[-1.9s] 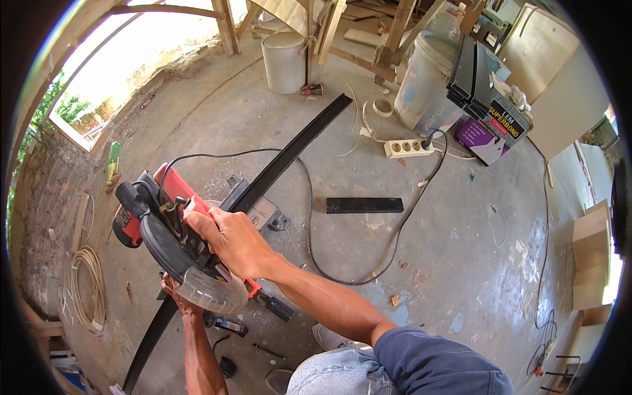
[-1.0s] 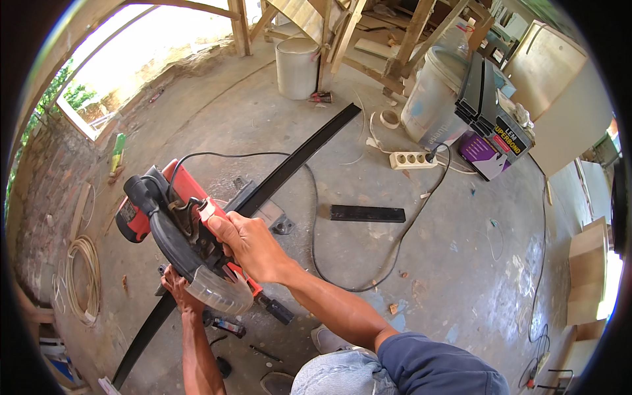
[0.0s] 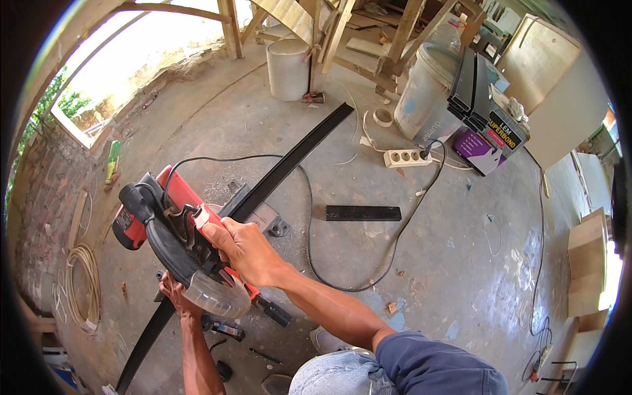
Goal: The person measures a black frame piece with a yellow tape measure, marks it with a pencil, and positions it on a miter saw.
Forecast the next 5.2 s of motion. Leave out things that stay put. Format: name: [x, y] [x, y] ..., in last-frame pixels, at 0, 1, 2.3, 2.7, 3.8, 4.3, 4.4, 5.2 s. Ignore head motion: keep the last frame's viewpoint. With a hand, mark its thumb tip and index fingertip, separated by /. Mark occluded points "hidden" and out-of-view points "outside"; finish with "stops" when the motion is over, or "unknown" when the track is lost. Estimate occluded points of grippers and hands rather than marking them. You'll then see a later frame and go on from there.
black frame piece: [291, 159] [291, 159] [291, 159] [273, 185] [92, 377] hidden outside [100, 389]
black frame piece: [160, 319] [160, 317] [160, 320] [155, 326] [166, 307] stops
red and black miter saw: [183, 238] [187, 239] [164, 222] stops
black and yellow tape measure: [224, 371] [224, 371] [224, 371] [224, 371] [224, 371] [224, 371] [223, 373] [159, 371]
left hand: [199, 282]/[188, 274] [199, 282]/[191, 274] [190, 289]/[182, 281] [183, 309]/[157, 289] outside/[93, 353] unknown
right hand: [205, 226]/[216, 230] [224, 237]/[236, 253] [215, 118]/[210, 125] [286, 173]/[288, 181] [173, 389]/[142, 370] [218, 361]/[216, 357] [229, 372]/[221, 369] [170, 393]/[149, 352]

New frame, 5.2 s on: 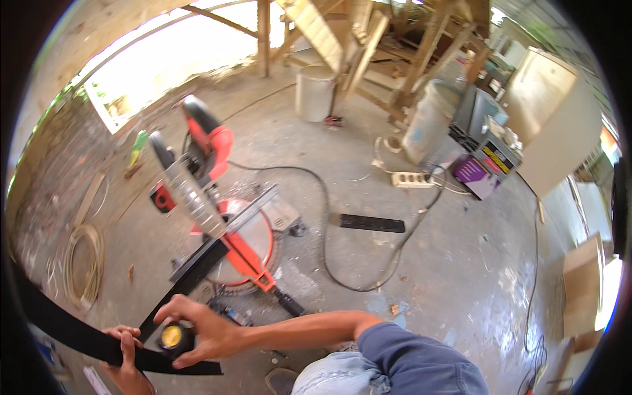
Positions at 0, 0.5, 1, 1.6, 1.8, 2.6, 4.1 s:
black frame piece: [99, 346] [95, 322] [113, 365] [110, 361] [105, 322] [99, 326] [154, 372]
black and yellow tape measure: [175, 338] [161, 334] [298, 328] [250, 345] [234, 342] [251, 342] [286, 296]
left hand: [122, 332]/[123, 335] [132, 328]/[130, 326] [97, 346]/[93, 345] [73, 336]/[89, 334] [88, 319]/[114, 313] [83, 332]/[116, 308] unknown
right hand: [181, 364]/[167, 318] [164, 357]/[152, 316] [300, 341]/[283, 328] [252, 345]/[241, 341] [227, 338]/[216, 333] [250, 340]/[236, 334] [287, 314]/[274, 297]

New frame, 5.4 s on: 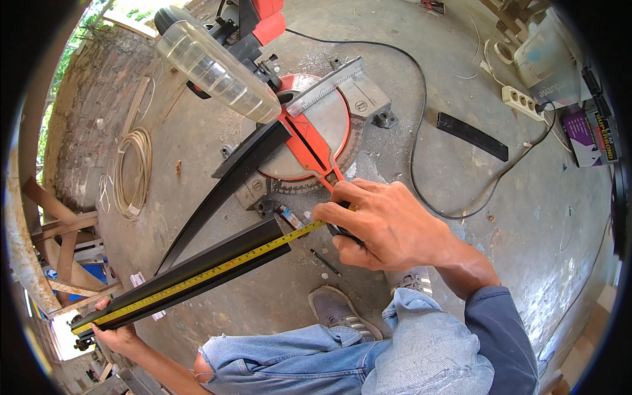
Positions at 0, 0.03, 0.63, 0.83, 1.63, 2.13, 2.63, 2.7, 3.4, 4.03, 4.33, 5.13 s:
black frame piece: [188, 277] [188, 277] [188, 277] [188, 276] [126, 324] [127, 321] [122, 366] [125, 373] [128, 354] [173, 255] [213, 214] [227, 194]
black frame piece: [212, 201] [212, 201] [212, 201] [212, 201] [212, 201] [212, 201] [213, 212] [210, 217] [222, 261] stops
black and yellow tape measure: [345, 219] [345, 219] [344, 219] [344, 219] [346, 264] [327, 270] stops
left hand: [93, 312]/[97, 308] [93, 312]/[97, 308] [93, 310]/[97, 308] [92, 311]/[97, 308] [89, 354]/[98, 324] [86, 353]/[93, 320] outside/[93, 369] unknown
right hand: [344, 240]/[329, 215] [344, 240]/[329, 215] [342, 238]/[326, 214] [342, 237]/[326, 213] [339, 270]/[333, 253] [247, 227]/[239, 217] [232, 204]/[219, 194] [227, 211]/[215, 200] [237, 259]/[228, 247] [246, 263]/[224, 246] [263, 202]/[249, 185] [261, 180]/[259, 172]

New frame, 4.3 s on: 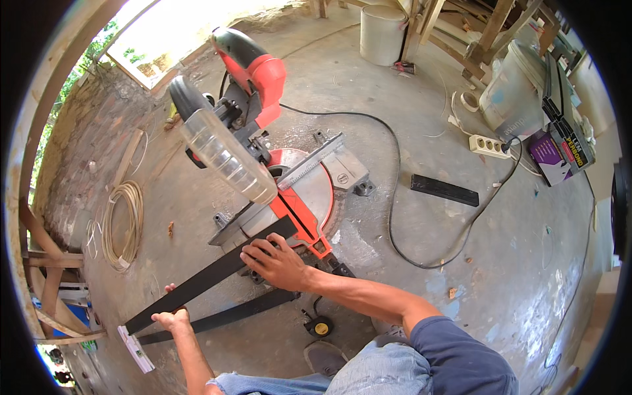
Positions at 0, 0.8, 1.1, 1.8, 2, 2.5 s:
black frame piece: [207, 277] [218, 259] stops
red and black miter saw: [247, 158] [247, 158] [247, 158] [247, 158] [247, 158] [269, 147]
left hand: [149, 316]/[162, 289] [171, 291]/[177, 283] [172, 292]/[177, 288] [257, 238]/[259, 222] [266, 232]/[261, 223] [279, 220]/[268, 219]
right hand: [257, 269]/[244, 253] [253, 248]/[251, 240] [249, 251]/[245, 243] [266, 245]/[263, 240] [275, 241]/[270, 238] [250, 53]/[246, 34]

